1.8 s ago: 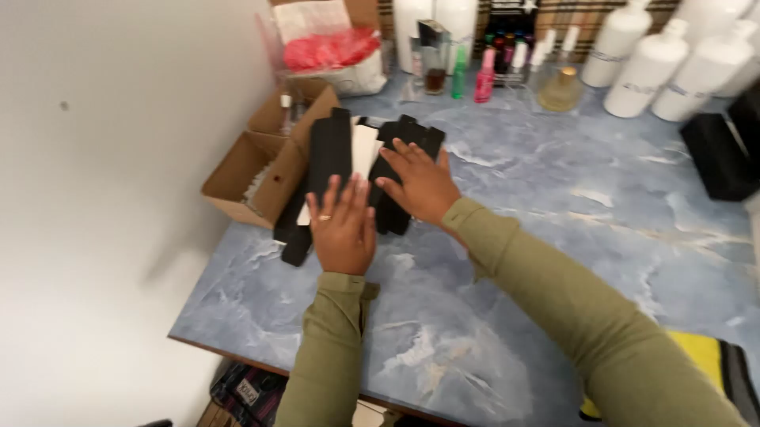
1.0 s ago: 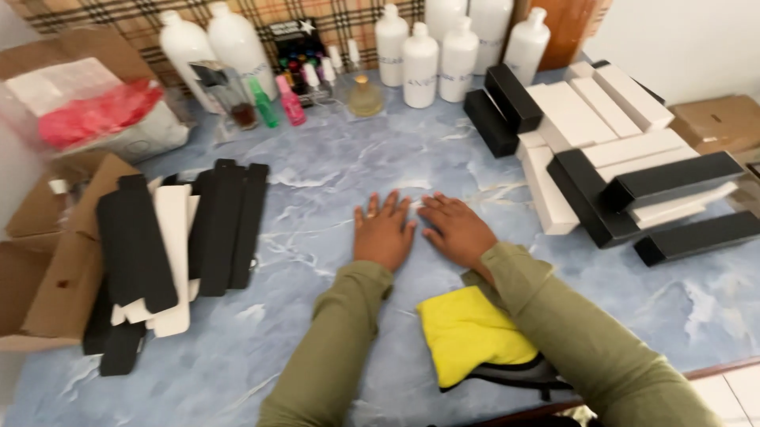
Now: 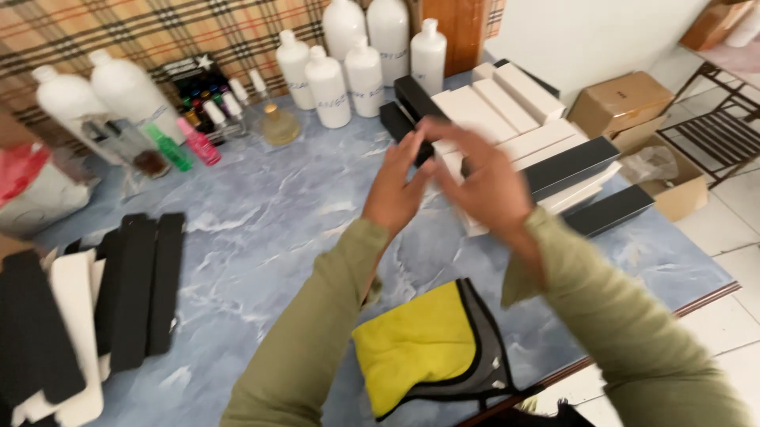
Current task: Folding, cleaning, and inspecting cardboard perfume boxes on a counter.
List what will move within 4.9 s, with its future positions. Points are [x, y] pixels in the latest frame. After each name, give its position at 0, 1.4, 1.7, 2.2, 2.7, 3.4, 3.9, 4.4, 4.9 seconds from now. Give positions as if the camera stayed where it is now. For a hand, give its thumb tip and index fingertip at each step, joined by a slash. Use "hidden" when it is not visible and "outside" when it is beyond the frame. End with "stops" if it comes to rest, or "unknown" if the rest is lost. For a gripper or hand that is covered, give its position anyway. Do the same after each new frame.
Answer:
white cardboard perfume box: [527, 93] [520, 86] [531, 20] [388, 101] [323, 185] [324, 195] [327, 188] [371, 200] [366, 190]
left hand: [433, 162]/[423, 129] [532, 109]/[525, 94] [537, 71]/[537, 39] [381, 150]/[373, 124] [317, 223]/[315, 205] [314, 223]/[308, 203] [326, 232]/[309, 197] [343, 241]/[342, 209] [336, 235]/[313, 205]
right hand: [429, 163]/[425, 127] [540, 99]/[541, 90] [556, 48]/[552, 37] [385, 153]/[394, 109] [334, 227]/[339, 190] [338, 238]/[336, 203] [337, 228]/[341, 195] [379, 194]/[395, 155] [400, 181]/[403, 156]

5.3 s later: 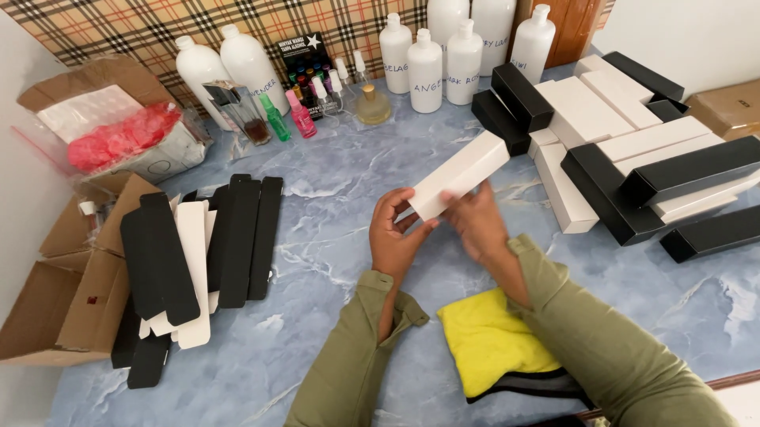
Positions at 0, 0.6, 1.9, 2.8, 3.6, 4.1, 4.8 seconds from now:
white cardboard perfume box: [458, 176] [449, 185] [438, 177] [459, 174] [468, 186] [455, 175] [456, 188]
left hand: [438, 222]/[411, 194] [418, 216]/[397, 188] [399, 207]/[386, 189] [434, 227]/[426, 196] [439, 231]/[426, 194] [422, 218]/[412, 191] [409, 213]/[405, 186]
right hand: [444, 192]/[472, 167] [488, 169]/[511, 151] [482, 171]/[490, 158] [437, 196]/[482, 173] [507, 153]/[521, 153] [423, 221]/[443, 183] [490, 159]/[513, 146]

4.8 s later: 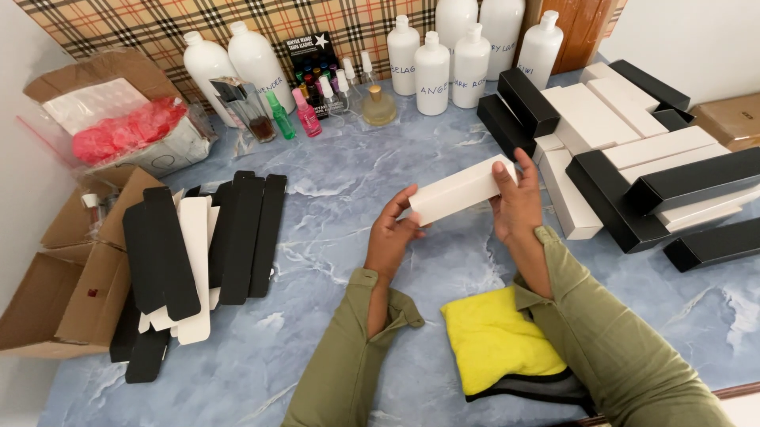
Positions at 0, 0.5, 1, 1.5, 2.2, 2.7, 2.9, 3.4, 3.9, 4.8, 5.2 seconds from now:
white cardboard perfume box: [462, 191] [463, 182] [462, 189] [467, 183] [467, 181] [445, 194] [449, 196] [461, 194] [411, 178] [446, 195] [435, 194]
left hand: [415, 214]/[411, 187] [419, 212]/[416, 192] [410, 206]/[420, 200] [417, 209]/[420, 196] [417, 208]/[406, 183] [415, 209]/[407, 188] [417, 209]/[413, 192] [438, 221]/[433, 192] [400, 200]/[395, 184] [440, 227]/[424, 189] [422, 221]/[409, 186]
right hand: [497, 163]/[519, 151] [424, 222]/[452, 183] [495, 165]/[509, 144] [474, 180]/[496, 159] [489, 171]/[509, 148] [477, 182]/[486, 158] [481, 182]/[488, 159] [477, 181]/[500, 148] [431, 223]/[431, 188] [442, 219]/[457, 178] [458, 198]/[472, 163]

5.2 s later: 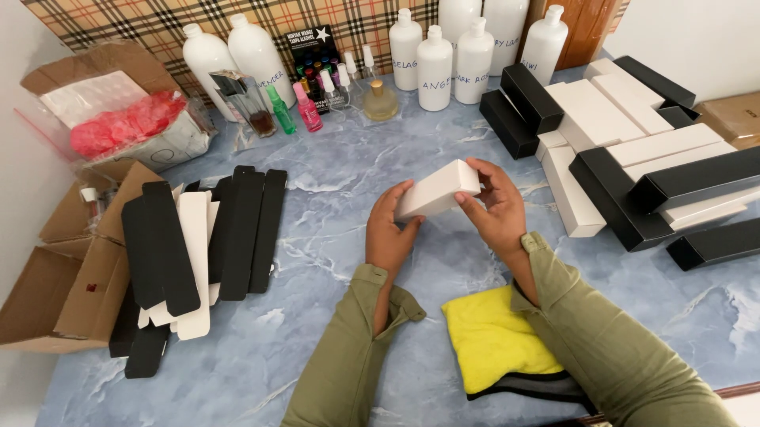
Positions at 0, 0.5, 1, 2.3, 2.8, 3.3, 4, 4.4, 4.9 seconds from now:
white cardboard perfume box: [437, 191] [430, 195] [403, 195] [396, 193] [389, 193] [398, 198] stops
left hand: [424, 218]/[411, 182] [420, 212]/[408, 187] [430, 210]/[423, 189] [418, 207]/[424, 189] [412, 206]/[414, 186] [421, 207]/[413, 180] [426, 208]/[415, 183] [417, 207]/[416, 183] [422, 211]/[430, 190]
right hand: [460, 195]/[475, 160] [451, 204]/[461, 173] [447, 207]/[449, 181] [462, 196]/[476, 164] [465, 179]/[462, 183] [438, 207]/[437, 190] [445, 203]/[458, 211] [445, 205]/[450, 199] [450, 194]/[451, 192]

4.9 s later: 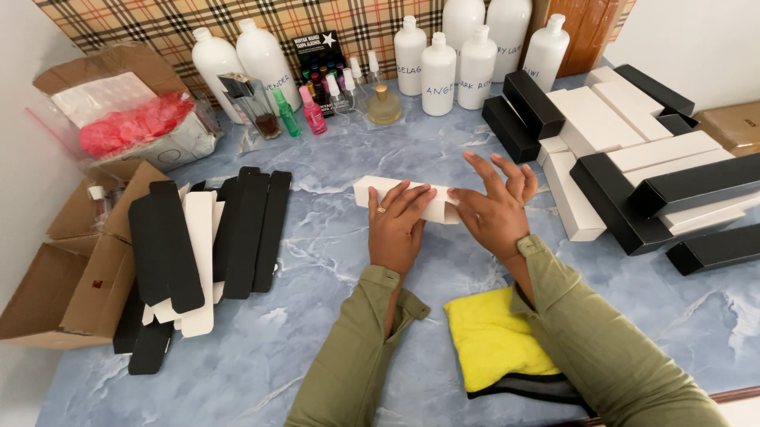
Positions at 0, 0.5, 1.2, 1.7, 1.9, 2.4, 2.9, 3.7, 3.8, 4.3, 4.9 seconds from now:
white cardboard perfume box: [404, 199] [402, 197] [390, 188] [406, 175] [408, 183] [403, 195] [405, 195] [395, 192] [395, 191] [402, 196] [406, 195]
left hand: [426, 213]/[435, 192] [420, 212]/[427, 190] [402, 202]/[363, 184] [382, 194]/[356, 186] [418, 207]/[394, 174] [437, 212]/[436, 186] [436, 216]/[437, 188] [426, 211]/[427, 186] [425, 211]/[426, 185] [430, 211]/[422, 181] [432, 211]/[426, 182]
right hand: [455, 196]/[455, 194] [452, 205]/[455, 194] [440, 213]/[464, 172] [447, 210]/[454, 177] [445, 214]/[456, 180] [446, 210]/[449, 185] [446, 215]/[452, 185] [473, 183]/[473, 181] [475, 181]/[471, 179] [448, 205]/[454, 202] [443, 208]/[447, 201]

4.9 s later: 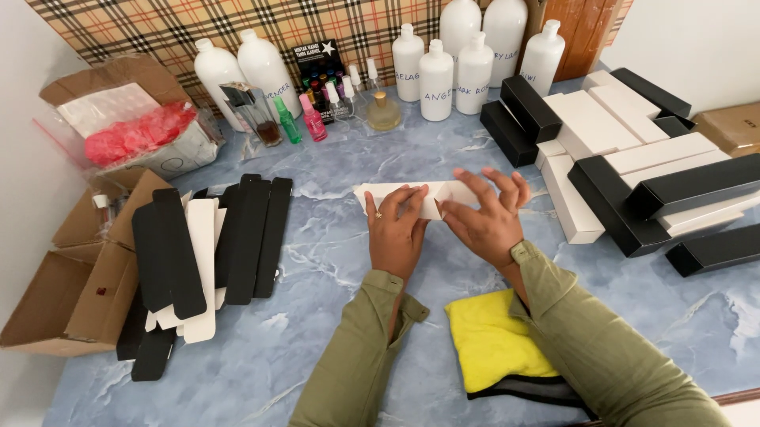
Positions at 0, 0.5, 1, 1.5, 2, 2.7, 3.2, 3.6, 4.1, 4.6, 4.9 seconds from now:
white cardboard perfume box: [405, 199] [398, 199] [397, 197] [410, 197] [420, 178] [409, 213] [418, 225] [425, 215] [436, 242] [449, 234] [429, 221]
left hand: [431, 215]/[424, 187] [426, 215]/[422, 187] [423, 212]/[421, 187] [433, 220]/[443, 200] [430, 214]/[420, 185] [419, 210]/[413, 198] [412, 206]/[407, 203] [429, 216]/[418, 203] [434, 217]/[423, 208] [451, 230]/[444, 223] [430, 213]/[423, 211]
right hand: [442, 212]/[445, 205] [443, 208]/[453, 212] [437, 221]/[448, 212] [457, 199]/[458, 198] [455, 207]/[466, 175] [442, 225]/[443, 211] [437, 235]/[440, 228] [445, 227]/[450, 222] [442, 216]/[444, 217] [455, 203]/[459, 202] [441, 223]/[444, 217]

